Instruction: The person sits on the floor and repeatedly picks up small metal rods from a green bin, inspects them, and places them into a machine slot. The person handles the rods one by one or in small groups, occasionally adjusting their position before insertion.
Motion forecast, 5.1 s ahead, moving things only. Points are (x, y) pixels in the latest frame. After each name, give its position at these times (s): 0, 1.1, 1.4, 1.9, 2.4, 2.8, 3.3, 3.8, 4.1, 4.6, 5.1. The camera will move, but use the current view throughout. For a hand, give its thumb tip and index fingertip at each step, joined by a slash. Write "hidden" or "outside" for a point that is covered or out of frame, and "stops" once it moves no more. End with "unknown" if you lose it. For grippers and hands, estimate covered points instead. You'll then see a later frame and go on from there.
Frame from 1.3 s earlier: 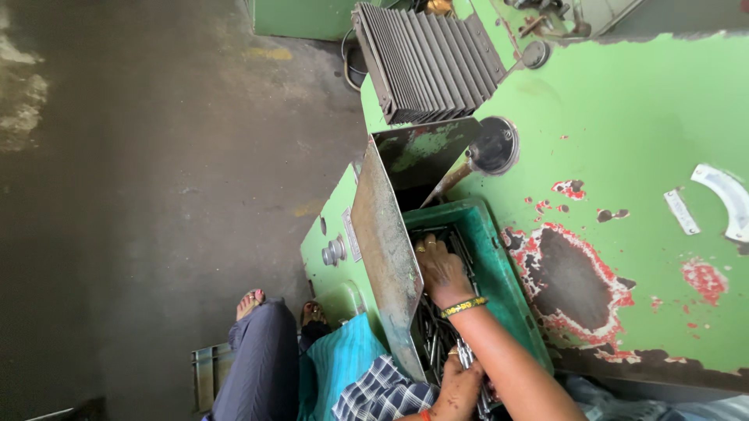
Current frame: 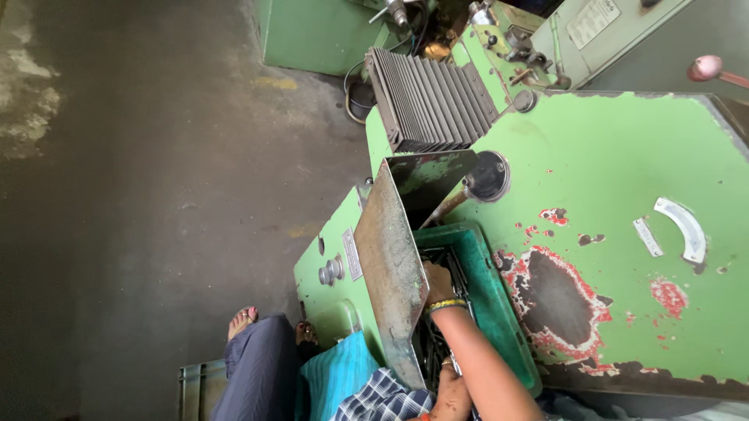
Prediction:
bundle of small metal rods: (456, 364) (459, 345) (466, 354) (553, 310) (579, 384) (532, 308) (508, 389) (517, 418) (518, 416) outside outside
left hand: (487, 350)/(476, 331) (468, 330)/(468, 328) (466, 330)/(470, 332) (589, 341)/(567, 288) (575, 402)/(596, 362) (551, 318)/(554, 310) (529, 399)/(521, 394) outside outside outside outside
right hand: (404, 273)/(412, 275) (487, 366)/(482, 347) (475, 346)/(478, 325) (587, 325)/(542, 294) (586, 338)/(550, 296) (558, 312)/(540, 303) (574, 409)/(569, 395) (565, 413)/(561, 401) (571, 414)/(566, 399) (576, 420)/(572, 402) outside/(579, 402)

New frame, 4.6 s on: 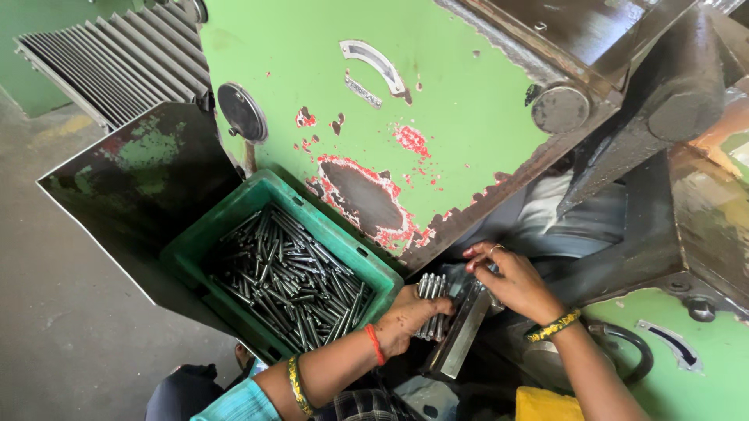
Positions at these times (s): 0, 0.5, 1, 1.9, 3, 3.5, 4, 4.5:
bundle of small metal rods: (431, 305) (434, 308) (433, 307) (433, 307) (432, 286) (431, 292) (436, 285) (441, 278)
right hand: (476, 268)/(467, 256) (466, 305)/(468, 254) (454, 332)/(459, 278) (465, 303)/(459, 286) (445, 317)/(447, 255) (448, 317)/(450, 266) unknown

